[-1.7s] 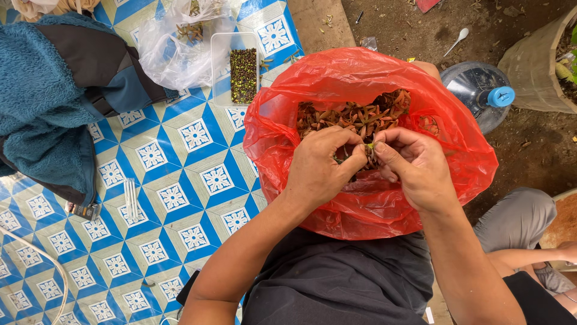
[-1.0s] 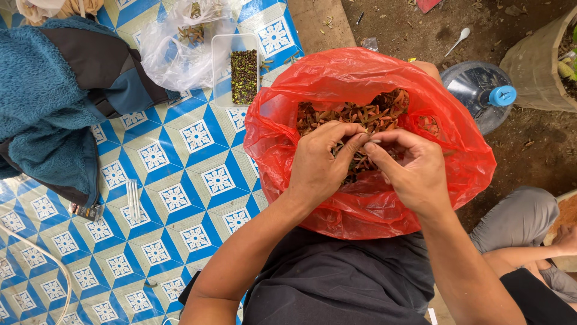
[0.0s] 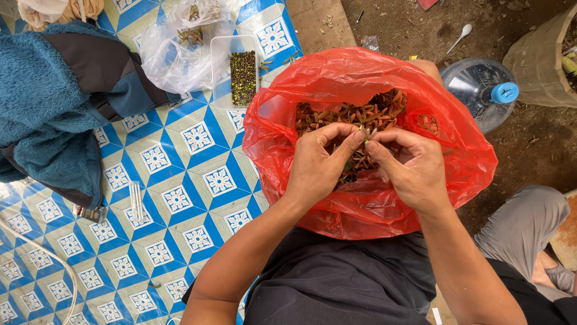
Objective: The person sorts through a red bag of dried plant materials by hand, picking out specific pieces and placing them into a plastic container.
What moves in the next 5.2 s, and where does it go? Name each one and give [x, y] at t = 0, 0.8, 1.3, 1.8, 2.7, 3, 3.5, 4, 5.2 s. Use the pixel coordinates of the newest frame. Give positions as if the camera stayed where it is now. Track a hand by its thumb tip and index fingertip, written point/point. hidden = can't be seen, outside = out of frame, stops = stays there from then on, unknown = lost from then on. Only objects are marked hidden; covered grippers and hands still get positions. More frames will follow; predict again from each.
small winged seed pod: [367, 134] [376, 140] [379, 133] [378, 132] hidden hidden hidden hidden hidden
small winged seed pod: hidden hidden hidden hidden hidden [347, 148] [369, 146] [372, 139] [373, 136]
left hand: [361, 136]/[362, 137] [366, 149]/[372, 135] [371, 142]/[371, 128] [370, 143]/[371, 130] [221, 91]/[212, 81] [237, 89]/[233, 78] [365, 153]/[362, 142] [364, 144]/[359, 135] [370, 145]/[368, 135]
right hand: [371, 148]/[370, 144] [383, 146]/[379, 147] [390, 134]/[385, 137] [388, 131]/[380, 132] [343, 159]/[351, 146] [354, 152]/[356, 146] [381, 149]/[376, 144] [382, 143]/[383, 135] [381, 140]/[379, 137]

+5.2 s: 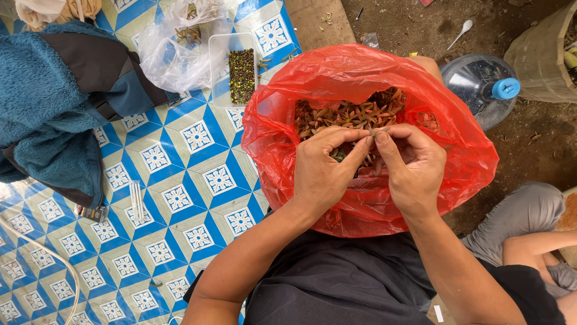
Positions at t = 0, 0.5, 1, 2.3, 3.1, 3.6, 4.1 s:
small winged seed pod: [372, 133] [373, 139] [377, 136] [373, 137] [378, 138] [359, 151] hidden
left hand: [369, 142]/[368, 132] [369, 146]/[365, 142] [372, 145]/[366, 134] [368, 145]/[364, 127] [339, 125]/[344, 124] [355, 154]/[353, 149] [222, 71]/[221, 67]
right hand: [380, 137]/[379, 133] [385, 138]/[380, 139] [388, 137]/[386, 138] [383, 140]/[382, 142] [384, 139]/[380, 140] [363, 159]/[358, 158] [379, 154]/[383, 145]

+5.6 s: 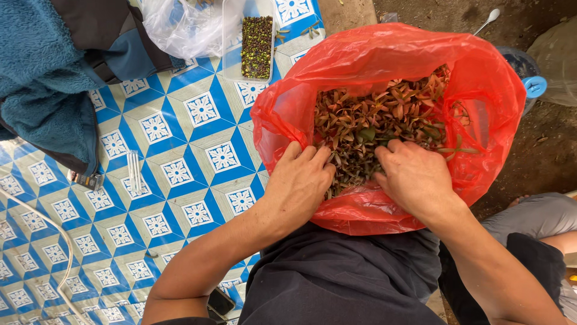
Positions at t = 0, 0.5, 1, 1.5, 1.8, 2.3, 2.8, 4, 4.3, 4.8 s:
left hand: [319, 184]/[321, 176] [319, 186]/[326, 170] [329, 189]/[332, 170] [355, 170]/[359, 166] [356, 162]/[357, 158] [361, 159]/[360, 153] [372, 157]/[376, 147] [376, 147]/[373, 144] [376, 148]/[372, 139] [375, 150]/[372, 144]
right hand: [377, 180]/[384, 161] [366, 168]/[371, 157] [384, 151]/[389, 145] [392, 202]/[392, 189] [398, 187]/[407, 175] [392, 171]/[401, 160] [386, 154]/[381, 155] [389, 145]/[384, 144] [386, 149]/[391, 137] [389, 145]/[384, 144]

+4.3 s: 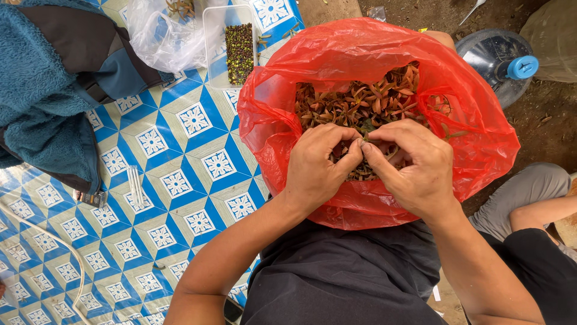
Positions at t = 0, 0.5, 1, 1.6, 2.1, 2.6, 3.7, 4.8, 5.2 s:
red plastic bag of dried plants: [377, 124] [377, 124] [377, 124] [377, 124] [377, 124] [377, 124] [374, 132] [368, 142] [366, 141]
small winged seed pod: [362, 141] [366, 141] [371, 135] [370, 138] [372, 134] [376, 135] hidden hidden hidden
left hand: [359, 145]/[354, 137] [358, 147]/[356, 142] [366, 143]/[363, 133] [363, 140]/[366, 139] [364, 141]/[366, 137] [296, 106]/[300, 103] [307, 209]/[310, 207] [279, 239]/[275, 238] [304, 233]/[304, 220]
right hand: [369, 146]/[373, 134] [374, 141]/[370, 141] [377, 141]/[371, 138] [373, 146]/[372, 143] [373, 144]/[373, 141] [379, 140]/[379, 140] [361, 218]/[351, 192] [340, 216]/[330, 207] [352, 172]/[356, 165]

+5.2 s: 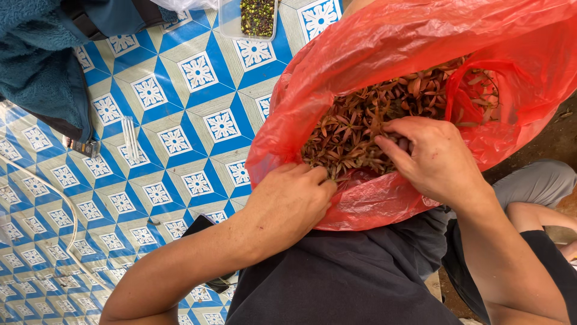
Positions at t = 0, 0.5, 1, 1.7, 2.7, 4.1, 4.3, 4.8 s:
red plastic bag of dried plants: [401, 108] [408, 110] [408, 98] stops
small winged seed pod: hidden hidden [372, 155] [392, 118] [388, 116] [401, 111] [398, 113] [395, 108]
left hand: [318, 206]/[319, 193] [324, 184]/[324, 183] [360, 164]/[360, 152] [381, 134]/[394, 110] [384, 120]/[382, 117] [395, 120]/[394, 107] [393, 119]/[390, 107] [390, 112]/[383, 105]
right hand: [379, 144]/[383, 136] [376, 177]/[383, 140] [382, 157]/[383, 143] [396, 128]/[392, 126] [397, 119]/[398, 118] [408, 115]/[396, 119] [403, 119]/[393, 122] [399, 113]/[402, 106]

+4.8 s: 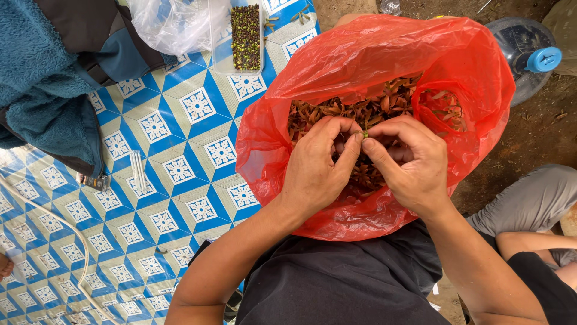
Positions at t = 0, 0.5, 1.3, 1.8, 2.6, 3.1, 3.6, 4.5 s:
small winged seed pod: [365, 135] [371, 134] [368, 134] [369, 138] [366, 155] hidden hidden hidden
left hand: [359, 138]/[355, 132] [365, 143]/[360, 132] [362, 139]/[354, 132] [363, 142]/[361, 131] [357, 164]/[360, 148] [204, 27]/[199, 33] [251, 94]/[252, 88] [316, 101]/[310, 101]
right hand: [370, 138]/[372, 132] [379, 140]/[375, 137] [374, 142]/[369, 138] [367, 148]/[363, 146] [375, 157]/[365, 160] [377, 137]/[377, 130] [348, 162]/[349, 148] [347, 185]/[347, 163]

